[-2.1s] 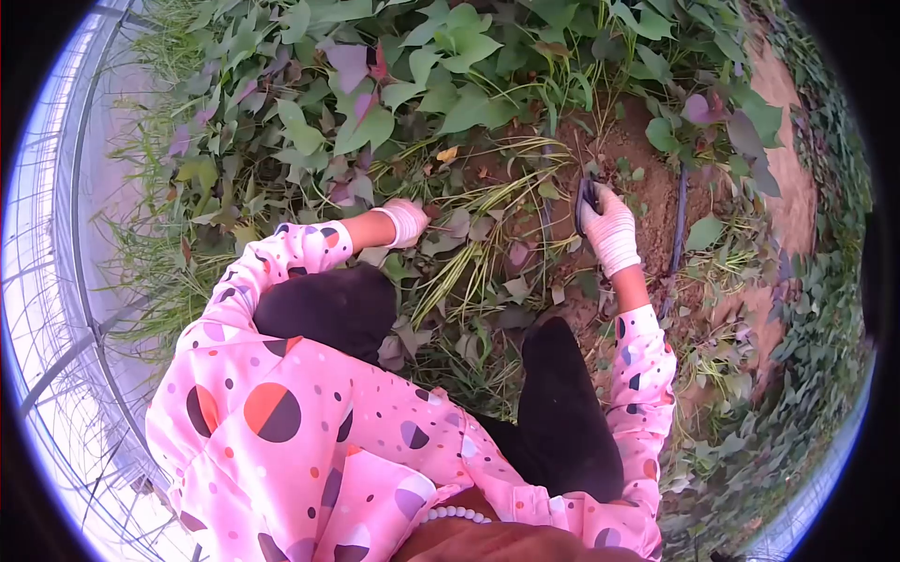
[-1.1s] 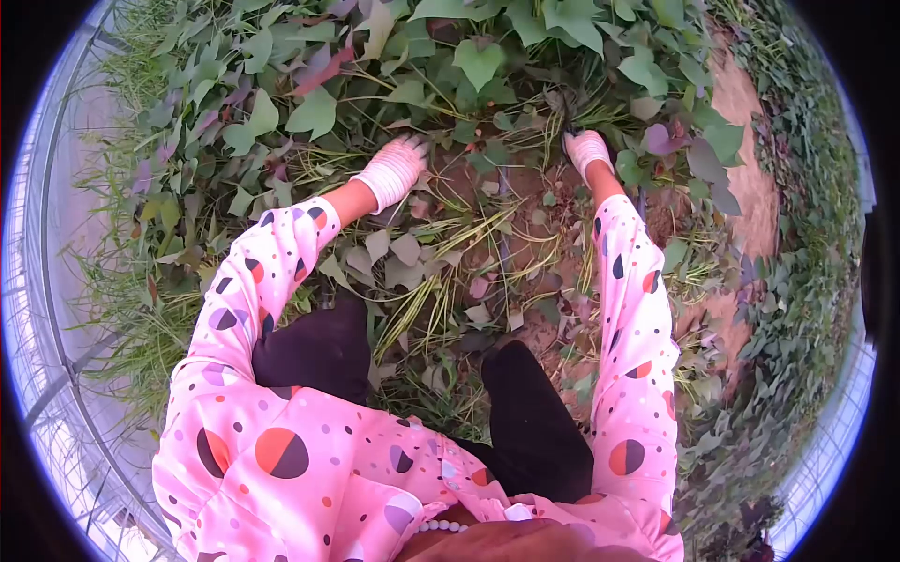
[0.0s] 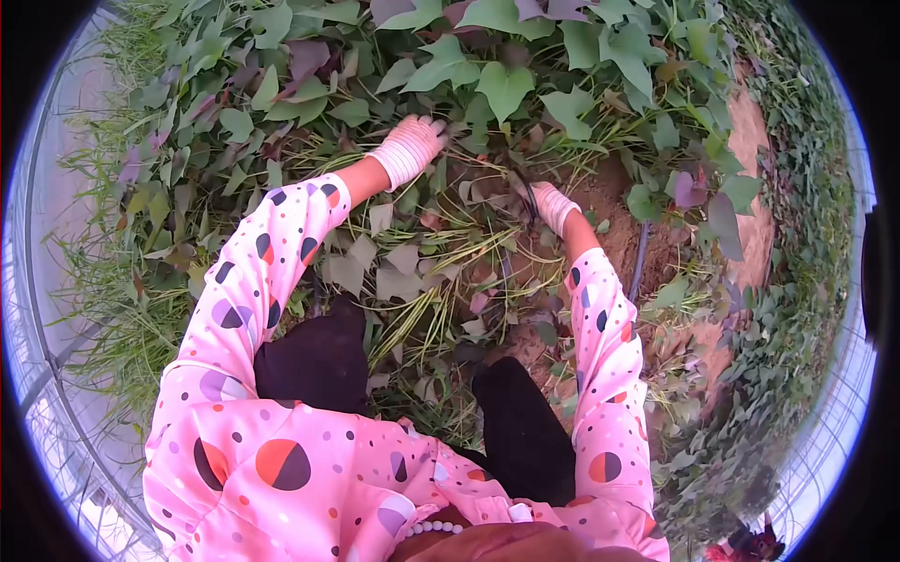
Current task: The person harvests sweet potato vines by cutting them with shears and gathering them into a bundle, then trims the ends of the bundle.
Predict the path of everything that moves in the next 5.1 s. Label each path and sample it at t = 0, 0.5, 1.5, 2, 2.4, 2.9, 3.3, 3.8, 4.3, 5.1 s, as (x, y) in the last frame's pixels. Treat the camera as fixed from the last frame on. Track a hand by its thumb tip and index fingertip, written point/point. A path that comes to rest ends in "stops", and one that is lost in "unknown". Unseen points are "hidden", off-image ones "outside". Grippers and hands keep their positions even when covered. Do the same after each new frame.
black metal shears: (525, 191) (503, 171) (489, 179) (479, 173) (477, 201) (478, 211) (481, 192) (463, 176) (523, 209) (512, 189)
bundle of sweet potato vines: hidden hidden hidden (417, 155) (399, 177) (350, 166) (386, 165) (393, 167) (347, 132) (404, 196)
left hand: (429, 147)/(440, 136) (437, 153)/(441, 149) (437, 158)/(433, 152) (437, 159)/(433, 152) (422, 185)/(427, 176) (380, 154)/(379, 147) (420, 159)/(417, 140) (420, 154)/(419, 151) (394, 132)/(394, 124) (407, 194)/(421, 188)
right hand: (508, 183)/(513, 197) (489, 149)/(481, 188) (474, 168)/(474, 199) (463, 158)/(464, 181) (468, 200)/(478, 203) (473, 202)/(477, 208) (463, 170)/(460, 202) (450, 163)/(450, 190) (517, 190)/(508, 210) (509, 189)/(517, 197)

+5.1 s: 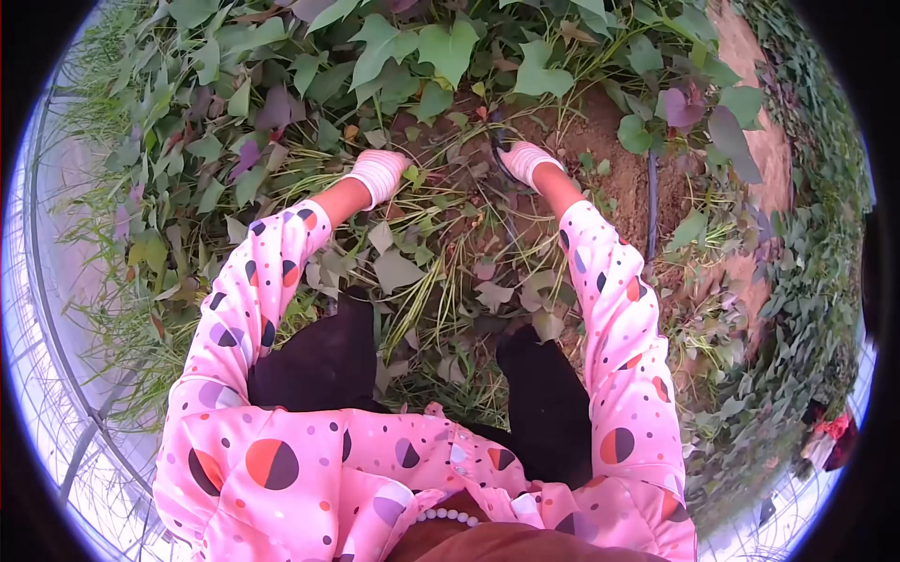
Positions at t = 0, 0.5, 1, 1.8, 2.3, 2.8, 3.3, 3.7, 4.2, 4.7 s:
black metal shears: (496, 148) (493, 143) (494, 129) (537, 177) (654, 198) (568, 228) (557, 262) (584, 220) (533, 135) (558, 149)
bundle of sweet potato vines: (387, 180) (388, 183) (380, 183) (329, 159) (375, 176) (442, 229) (462, 268) (433, 355) (458, 300) (478, 135)
left hand: (389, 178)/(402, 168) (391, 191)/(401, 175) (390, 187)/(404, 170) (384, 160)/(399, 139) (436, 175)/(442, 166) (483, 262)/(507, 241) (501, 300)/(522, 262) (454, 403)/(446, 399) (513, 316)/(513, 315) (489, 121)/(484, 112)
right hand: (491, 148)/(505, 155) (498, 149)/(510, 151) (512, 125)/(508, 123) (554, 193)/(559, 183) (626, 211)/(634, 201) (554, 228)/(559, 221) (528, 295)/(528, 274) (569, 217)/(558, 223) (534, 135)/(540, 138) (545, 127)/(539, 152)

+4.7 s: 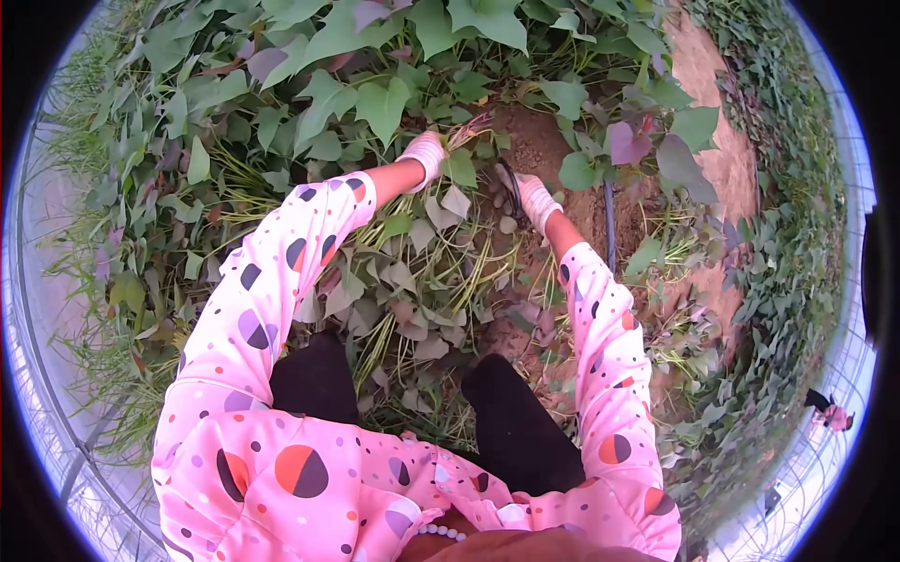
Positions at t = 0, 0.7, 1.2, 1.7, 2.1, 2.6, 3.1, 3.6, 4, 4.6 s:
black metal shears: (509, 185) (505, 147) (509, 150) (507, 146) (501, 145) (503, 150) (545, 138) (484, 138) (492, 132) (499, 130)
bundle of sweet potato vines: (433, 176) (434, 174) (417, 181) (410, 183) (409, 199) (410, 204) (381, 197) (366, 202) (353, 210) (353, 217)
left hand: (444, 162)/(439, 152) (446, 169)/(435, 164) (427, 153)/(431, 155) (415, 145)/(423, 150) (408, 159)/(441, 175) (444, 189)/(446, 182) (410, 174)/(419, 162) (399, 169)/(409, 157) (383, 177)/(385, 163) (372, 179)/(382, 181)
right hand: (496, 166)/(491, 190) (493, 132)/(493, 166) (495, 142)/(497, 170) (492, 133)/(493, 163) (493, 136)/(485, 149) (468, 170)/(467, 165) (530, 150)/(542, 134) (484, 139)/(500, 138) (481, 121)/(485, 143) (498, 135)/(500, 143)

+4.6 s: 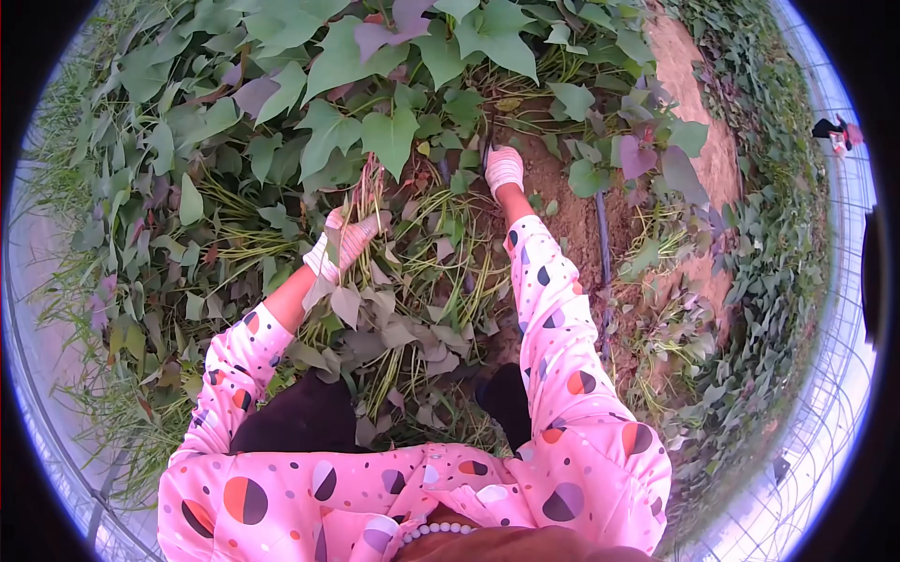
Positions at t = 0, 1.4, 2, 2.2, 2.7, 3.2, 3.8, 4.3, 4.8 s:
black metal shears: (488, 140) (488, 131) (489, 131) (495, 126) (493, 136) (510, 98) (509, 135) (676, 290) hidden
bundle of sweet potato vines: (357, 246) (355, 248) (354, 250) (351, 248) (353, 250) (357, 252) (356, 255) (326, 408) outside
left hand: (374, 206)/(382, 207) (377, 230)/(381, 214) (366, 231)/(379, 217) (364, 233)/(377, 216) (368, 234)/(383, 216) (383, 230)/(371, 214) (387, 233)/(380, 222) (374, 398)/(370, 352) outside
right hand: (488, 146)/(489, 154) (482, 122)/(495, 133) (488, 120)/(505, 132) (492, 126)/(510, 136) (490, 132)/(503, 137) (519, 110)/(518, 93) (513, 145)/(519, 131) (637, 336)/(650, 315) unknown

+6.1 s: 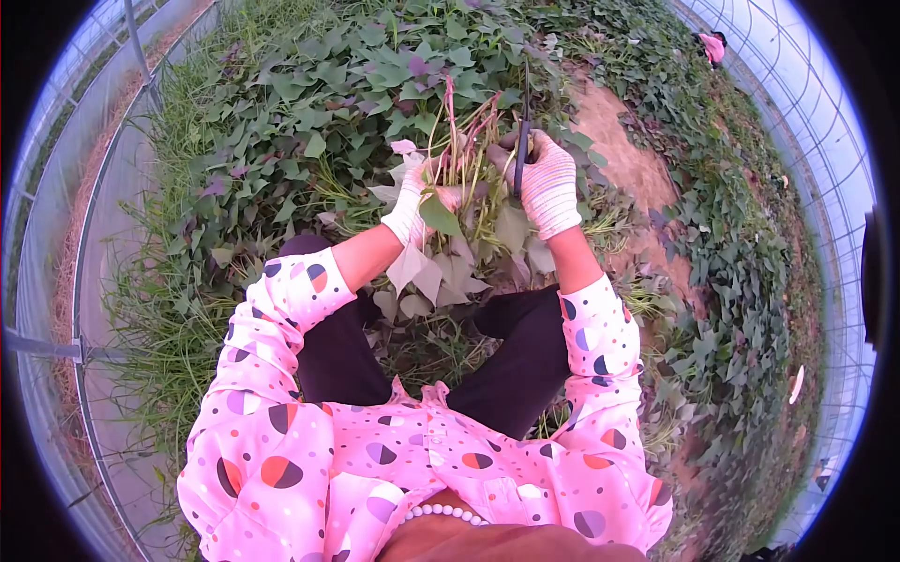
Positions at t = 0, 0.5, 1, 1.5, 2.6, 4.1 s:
black metal shears: (523, 138) (546, 133) (544, 145) (510, 141) (536, 142) (557, 139)
left hand: (442, 152)/(462, 147) (447, 155)/(475, 154) (467, 177)/(466, 153) (460, 192)/(462, 170) (469, 173)/(466, 153) (422, 140)/(439, 132)
right hand: (490, 152)/(506, 146) (501, 149)/(510, 143) (506, 154)/(510, 147) (470, 157)/(482, 147) (498, 147)/(502, 141) (521, 152)/(520, 149)

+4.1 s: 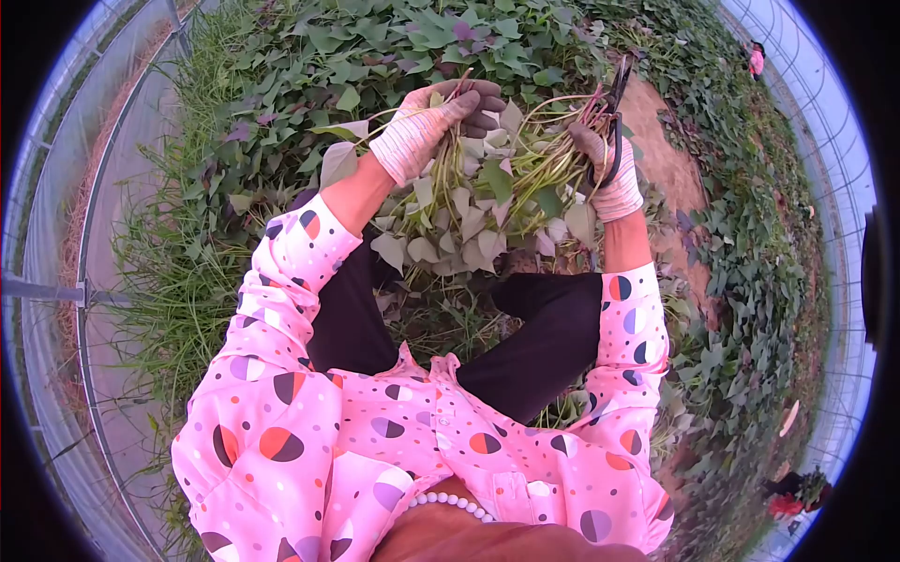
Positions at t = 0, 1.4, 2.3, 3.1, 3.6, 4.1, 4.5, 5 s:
black metal shears: (612, 119) (536, 98) (517, 93) (570, 104) (568, 303) (545, 314) (558, 342) (660, 324)
bundle of sweet potato vines: (495, 180) (494, 168) (501, 195) (642, 207) (631, 308) (616, 310) stops
left hand: (477, 95)/(494, 90) (491, 86)/(510, 88) (500, 130)/(504, 109) (520, 182)/(521, 160) (549, 247)/(542, 234) (494, 269)/(491, 266) (491, 271)/(492, 267) (491, 325)/(488, 322)
right hand: (575, 125)/(572, 124) (502, 112)/(504, 99) (495, 111)/(509, 109) (574, 156)/(597, 137) (575, 314)/(577, 303) (543, 334)/(545, 323) (566, 355)/(572, 349) (641, 324)/(640, 320)

